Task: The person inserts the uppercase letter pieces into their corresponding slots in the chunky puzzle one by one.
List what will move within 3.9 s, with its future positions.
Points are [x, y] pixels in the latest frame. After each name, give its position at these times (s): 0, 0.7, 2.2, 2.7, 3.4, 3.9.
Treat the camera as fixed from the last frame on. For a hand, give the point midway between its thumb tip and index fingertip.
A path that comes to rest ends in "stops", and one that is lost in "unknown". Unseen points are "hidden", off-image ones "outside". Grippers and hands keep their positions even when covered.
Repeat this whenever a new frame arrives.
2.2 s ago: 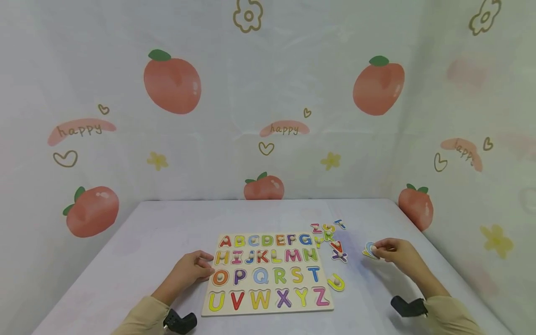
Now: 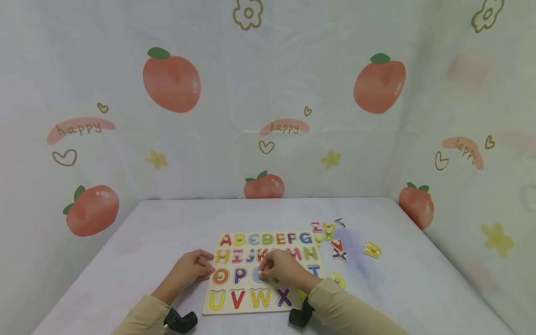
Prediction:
green letter R piece: [328, 234] [328, 234] [328, 234] [328, 234] [308, 232] [279, 269]
right hand: [257, 277] [269, 267] [328, 233] [327, 235] [305, 232] [276, 268]

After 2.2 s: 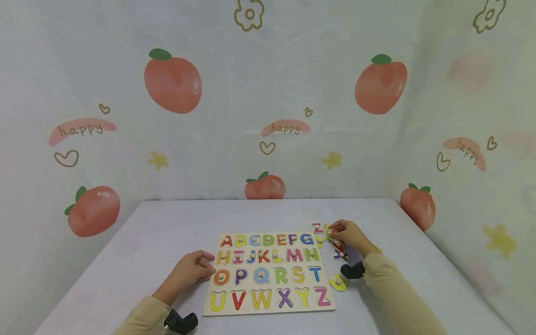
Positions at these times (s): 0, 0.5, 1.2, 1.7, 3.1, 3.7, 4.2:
green letter R piece: [329, 235] [329, 235] [309, 233] [280, 270] [281, 275] stops
right hand: [329, 234] [329, 236] [306, 233] [277, 269] [297, 250] [336, 230] [336, 221]

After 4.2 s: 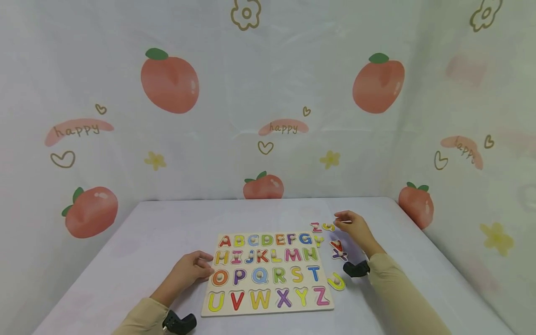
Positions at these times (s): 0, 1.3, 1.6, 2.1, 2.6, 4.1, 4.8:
yellow letter S piece: [328, 227] [328, 227] [329, 224] [322, 226] [304, 257] [296, 274] [297, 274]
right hand: [334, 220] [328, 228] [330, 226] [320, 228] [302, 259] [292, 277] [325, 245]

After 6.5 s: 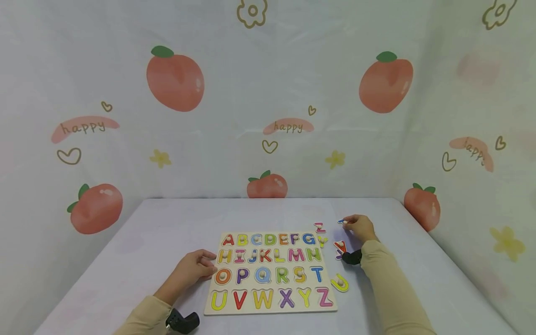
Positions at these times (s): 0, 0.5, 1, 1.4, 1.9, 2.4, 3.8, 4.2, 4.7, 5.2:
blue letter T piece: [343, 221] [341, 218] [336, 230] [323, 254] [316, 271] stops
right hand: [344, 226] [342, 223] [334, 234] [323, 262] [315, 274] [315, 276] [328, 269] [336, 281] [338, 288] [336, 279]

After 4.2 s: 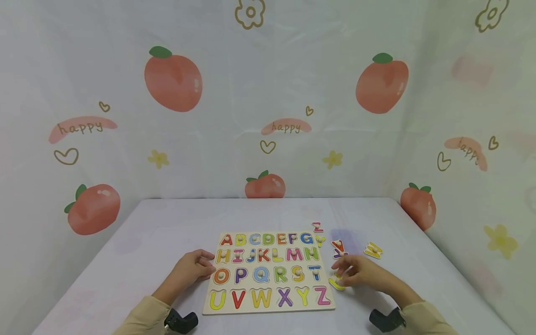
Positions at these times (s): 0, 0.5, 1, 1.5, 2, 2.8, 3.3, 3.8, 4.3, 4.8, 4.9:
yellow letter U piece: [338, 282] [337, 282] [335, 274] [300, 256] [252, 271] [217, 300] stops
right hand: [334, 280] [336, 286] [334, 278] [297, 261] [248, 276] [213, 303] [211, 305] [212, 300] [264, 255] [324, 227] [330, 229]

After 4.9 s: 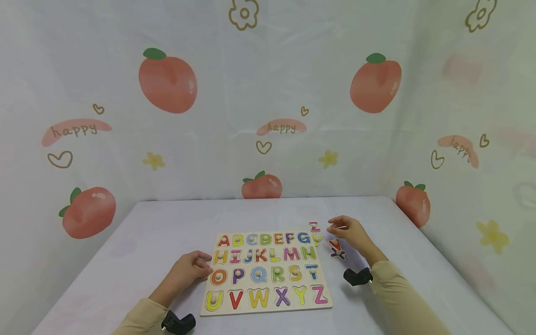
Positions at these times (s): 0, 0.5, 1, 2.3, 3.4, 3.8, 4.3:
red letter V piece: [335, 244] [335, 244] [335, 245] [257, 274] [234, 299] stops
right hand: [326, 228] [333, 243] [334, 245] [255, 277] [231, 300] stops

